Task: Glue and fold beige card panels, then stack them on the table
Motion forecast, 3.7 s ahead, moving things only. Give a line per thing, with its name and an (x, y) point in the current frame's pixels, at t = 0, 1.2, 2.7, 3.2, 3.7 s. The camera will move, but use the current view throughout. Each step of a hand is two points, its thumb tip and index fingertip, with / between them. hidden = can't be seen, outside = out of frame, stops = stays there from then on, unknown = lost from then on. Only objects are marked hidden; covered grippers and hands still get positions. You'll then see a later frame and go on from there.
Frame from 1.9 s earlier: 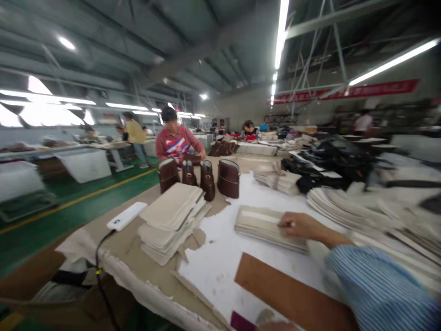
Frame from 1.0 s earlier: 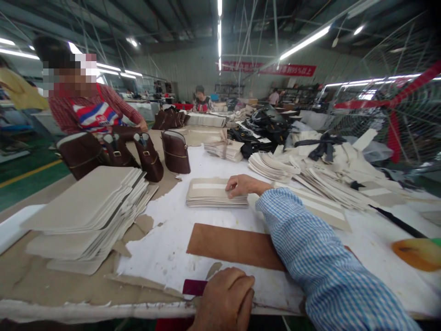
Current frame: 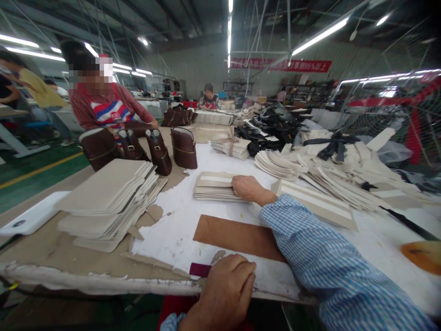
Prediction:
beige card panel with white stripe: (223, 180) (261, 252) (298, 246) stops
glue bottle with green nozzle: (424, 257) (424, 257) hidden (398, 236) outside
left hand: (250, 274)/(256, 271) (267, 294)/(273, 292) unknown
right hand: (236, 185)/(235, 188) (283, 285)/(278, 288) unknown

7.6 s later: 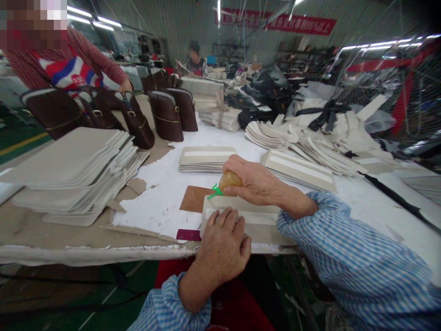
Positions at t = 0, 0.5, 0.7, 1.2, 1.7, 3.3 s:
glue bottle with green nozzle: (231, 180) (232, 177) (233, 176) (243, 176) (263, 177) (317, 198)
right hand: (226, 189)/(226, 178) (228, 187)/(227, 176) (230, 187)/(229, 175) (239, 187)/(239, 175) (258, 188)/(259, 177) (310, 200)/(315, 189)

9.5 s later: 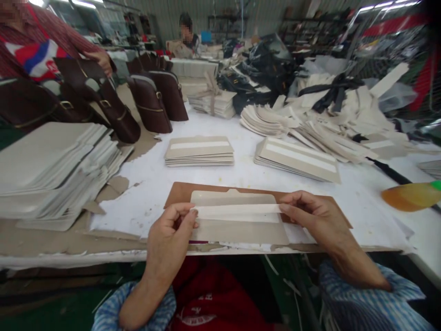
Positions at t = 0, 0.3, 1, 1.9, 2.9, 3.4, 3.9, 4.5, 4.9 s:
narrow white strip: (236, 209) (235, 199) (233, 198) (232, 195) (235, 191) (234, 195) (237, 195) (233, 197) (235, 199)
left hand: (197, 210)/(194, 210) (194, 198)/(197, 197) (193, 199)/(192, 188) (198, 194)/(199, 196) (200, 196)/(199, 187) (226, 216)/(221, 200) (220, 206)/(215, 200) (210, 216)/(194, 188) (192, 208)/(182, 190)
right hand: (278, 206)/(282, 206) (267, 195)/(274, 197) (266, 198)/(271, 200) (268, 197)/(271, 197) (316, 172)/(306, 182) (249, 204)/(245, 202) (262, 197)/(261, 203) (264, 210)/(270, 193) (283, 193)/(282, 192)

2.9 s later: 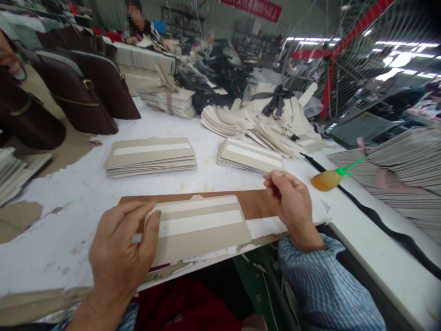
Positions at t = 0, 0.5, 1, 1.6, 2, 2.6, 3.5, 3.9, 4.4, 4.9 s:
beige card panel with white stripe: (198, 225) (199, 225) (201, 224) (199, 232) (201, 241) (257, 141) (254, 154) stops
narrow white strip: (195, 204) (197, 206) (199, 205) (195, 210) (196, 213) (256, 125) (255, 146) stops
beige card panel with white stripe: (152, 149) (152, 149) (152, 149) (152, 149) (152, 149) (152, 149) (152, 149) (148, 152) (148, 144) (198, 215)
left hand: (155, 215)/(154, 204) (191, 230)/(185, 212) (182, 221)/(177, 214) (171, 236)/(149, 205) (146, 232)/(133, 209) (149, 232)/(137, 212) (156, 237)/(155, 220) (157, 239)/(159, 225) (158, 239)/(161, 227) (106, 264)/(112, 254)
right hand: (267, 174)/(261, 183) (213, 213)/(210, 209) (225, 202)/(226, 208) (228, 215)/(233, 196) (242, 198)/(242, 194) (284, 123)/(289, 126) (204, 154)/(197, 151) (186, 159)/(184, 161) (180, 140)/(182, 144) (242, 221)/(231, 218)

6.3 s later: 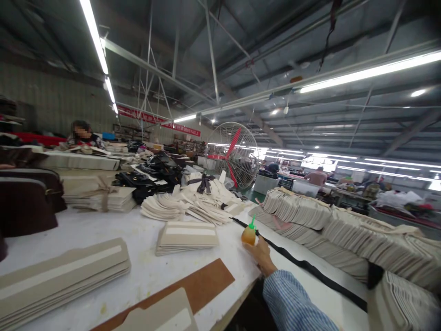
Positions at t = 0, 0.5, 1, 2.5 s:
glue bottle with green nozzle: (249, 236) (239, 244) (225, 255) (127, 308)
beige card panel with white stripe: (158, 320) (158, 320) outside outside

